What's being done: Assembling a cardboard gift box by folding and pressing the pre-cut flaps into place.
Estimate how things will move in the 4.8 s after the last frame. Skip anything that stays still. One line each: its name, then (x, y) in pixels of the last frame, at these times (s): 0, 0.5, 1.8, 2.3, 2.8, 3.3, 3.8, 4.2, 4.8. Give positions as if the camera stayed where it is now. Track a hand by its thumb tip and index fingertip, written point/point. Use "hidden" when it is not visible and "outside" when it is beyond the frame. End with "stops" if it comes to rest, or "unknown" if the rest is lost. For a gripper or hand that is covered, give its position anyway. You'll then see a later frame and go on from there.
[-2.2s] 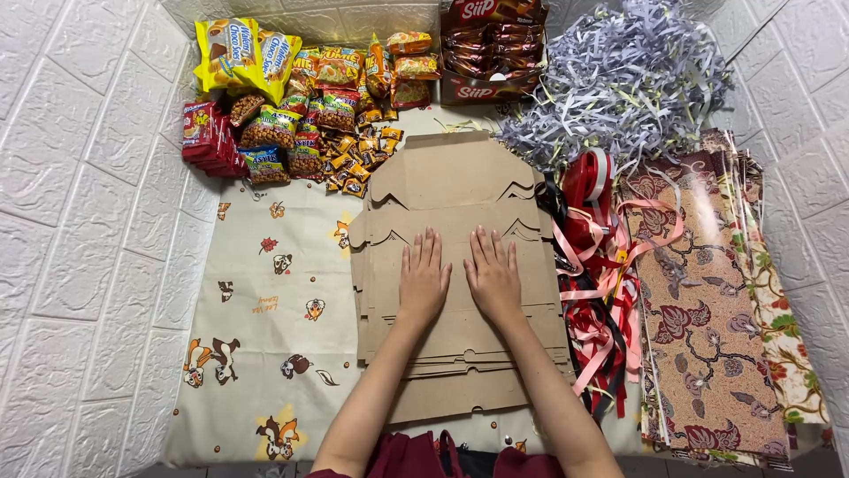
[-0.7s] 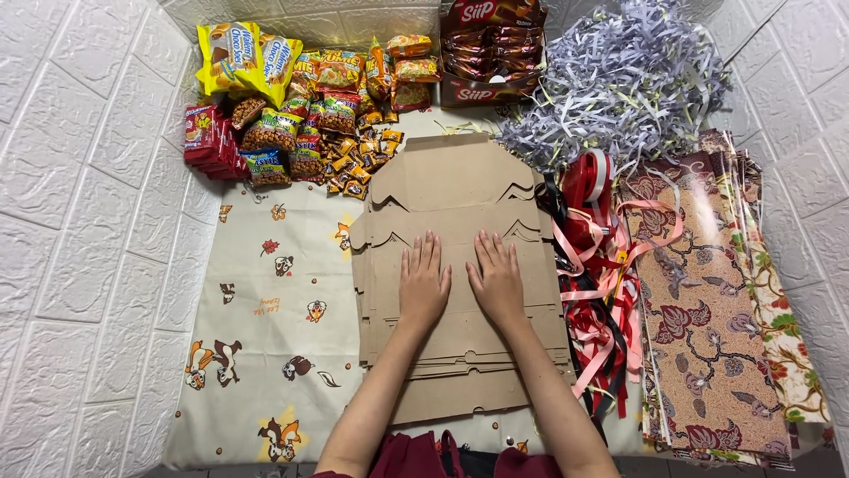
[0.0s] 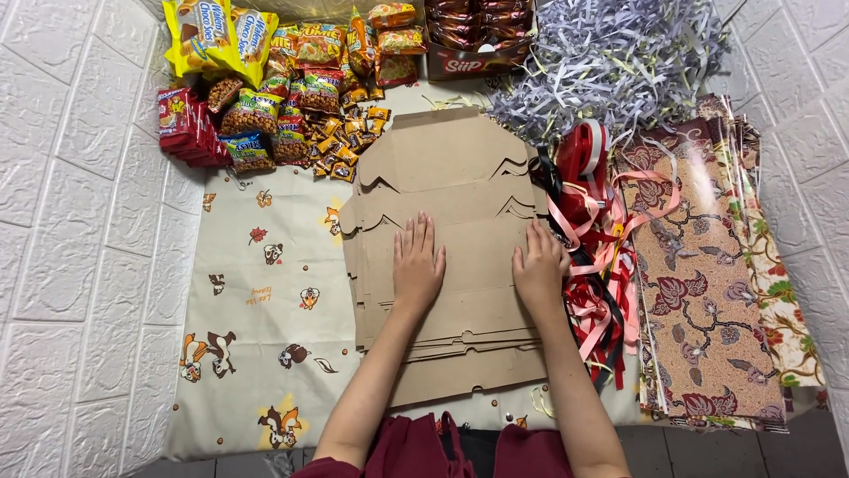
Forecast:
die-cut cardboard box blank with red underside: (448, 232) (448, 240) (447, 241) (449, 241) (448, 240) (447, 226) (450, 217) stops
left hand: (443, 250)/(431, 221) (443, 259)/(430, 230) (442, 263)/(430, 233) (442, 263)/(430, 233) (442, 263)/(430, 233) (435, 258)/(424, 229) (455, 255)/(446, 227) (454, 255)/(446, 226) (449, 257)/(462, 227)
right hand: (517, 251)/(526, 227) (521, 262)/(527, 243) (524, 258)/(524, 235) (524, 260)/(525, 238) (525, 258)/(526, 237) (524, 245)/(529, 225) (512, 225)/(519, 202) (472, 248)/(489, 215) (459, 261)/(464, 230)

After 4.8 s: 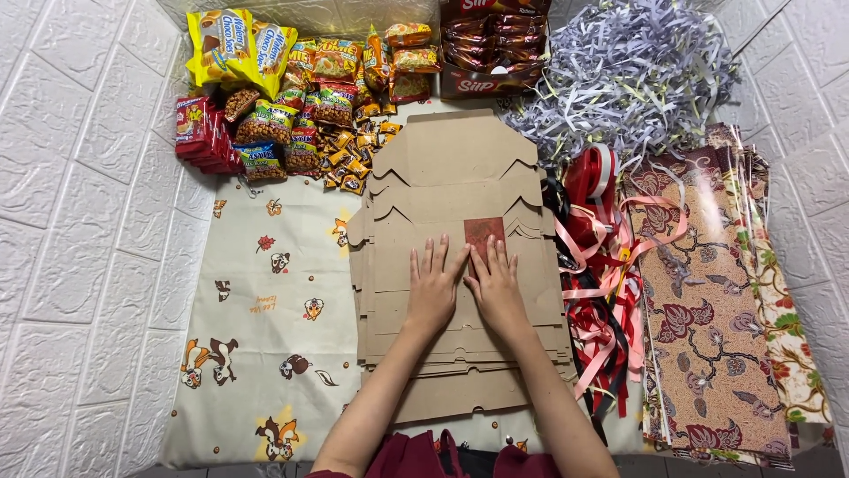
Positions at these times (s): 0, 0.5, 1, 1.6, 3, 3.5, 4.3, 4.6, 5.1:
left hand: (455, 275)/(468, 246) (454, 276)/(469, 249) (454, 276)/(470, 249) (454, 276)/(471, 249) (454, 281)/(474, 254) (453, 281)/(474, 254) (452, 282)/(473, 254) (457, 280)/(474, 255) (483, 289)/(473, 254)
right hand: (464, 279)/(470, 248) (466, 279)/(470, 249) (466, 279)/(471, 249) (466, 279)/(470, 250) (477, 249)/(491, 221) (487, 255)/(496, 234) (541, 289)/(542, 268) (503, 301)/(492, 283) (502, 286)/(492, 274)

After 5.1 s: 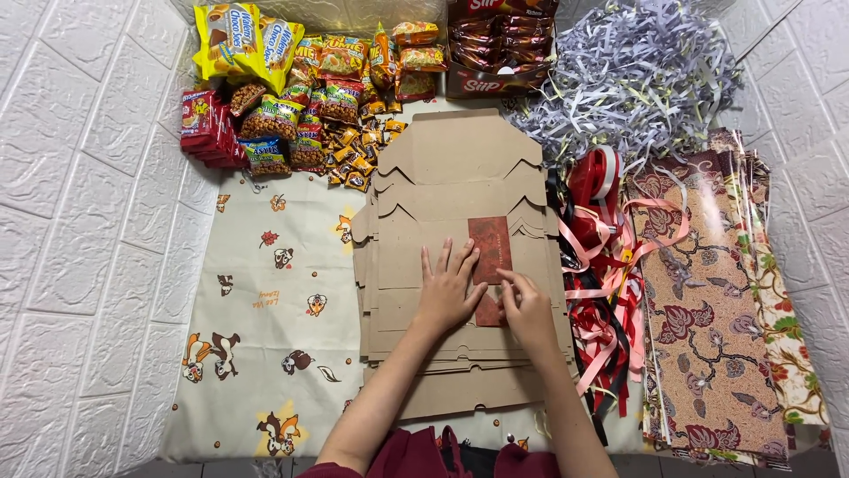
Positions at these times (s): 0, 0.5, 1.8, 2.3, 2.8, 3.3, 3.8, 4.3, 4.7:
left hand: (487, 286)/(478, 252) (481, 287)/(479, 251) (415, 256)/(412, 234) (460, 276)/(454, 249) (399, 290)/(400, 281) (416, 281)/(425, 269) (457, 268)/(447, 240) stops
right hand: (507, 284)/(497, 271) (488, 265)/(482, 237) (468, 268)/(477, 239) (470, 271)/(453, 249) (473, 270)/(453, 250) stops

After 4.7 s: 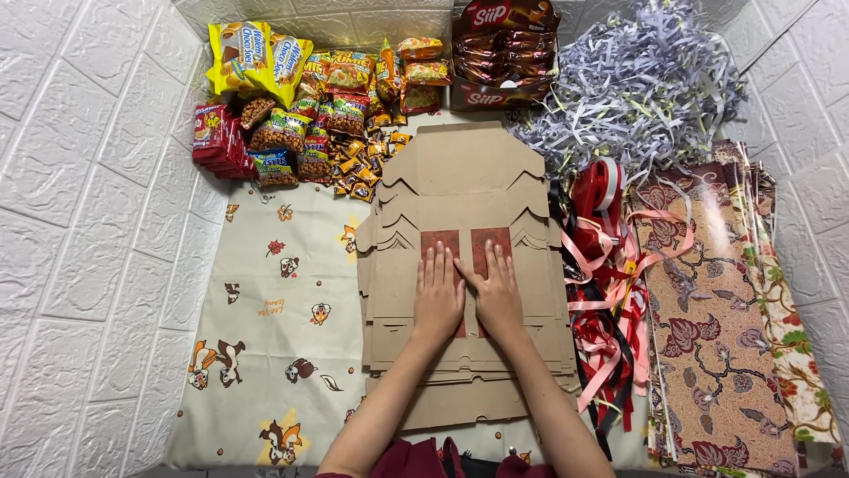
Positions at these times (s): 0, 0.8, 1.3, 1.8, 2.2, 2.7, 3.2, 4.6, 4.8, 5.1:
left hand: (464, 283)/(449, 251) (465, 283)/(450, 251) (465, 283)/(450, 251) (464, 287)/(449, 257) (464, 294)/(456, 264) (483, 293)/(487, 264) stops
right hand: (478, 280)/(455, 262) (477, 282)/(456, 262) (478, 282)/(457, 261) (478, 287)/(456, 266) (476, 291)/(473, 263) (491, 292)/(486, 261) (509, 273)/(500, 252) (483, 250)/(495, 222) stops

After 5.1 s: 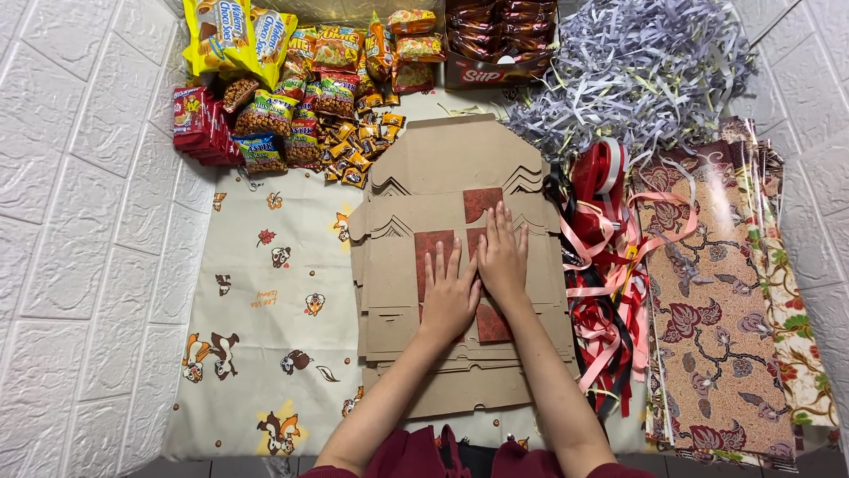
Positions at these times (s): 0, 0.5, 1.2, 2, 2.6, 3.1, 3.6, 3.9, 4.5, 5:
left hand: (479, 282)/(481, 252) (479, 283)/(481, 253) (479, 283)/(466, 251) (478, 283)/(462, 247) (442, 262)/(442, 242) (436, 261)/(428, 234) (437, 262)/(434, 238) (437, 263)/(425, 233) stops
right hand: (481, 239)/(488, 210) (482, 239)/(490, 211) (485, 240)/(489, 212) (465, 241)/(489, 211) stops

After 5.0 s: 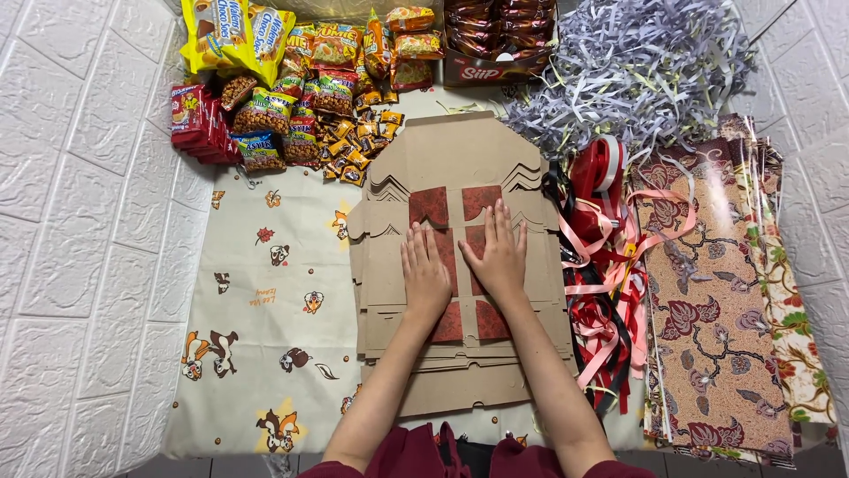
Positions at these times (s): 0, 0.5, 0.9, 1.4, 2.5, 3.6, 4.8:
left hand: (438, 265)/(429, 229) (438, 266)/(429, 230) (438, 265)/(431, 232) (437, 263)/(430, 231) (439, 263)/(431, 232) (425, 239)/(422, 210) (416, 199)/(409, 190)

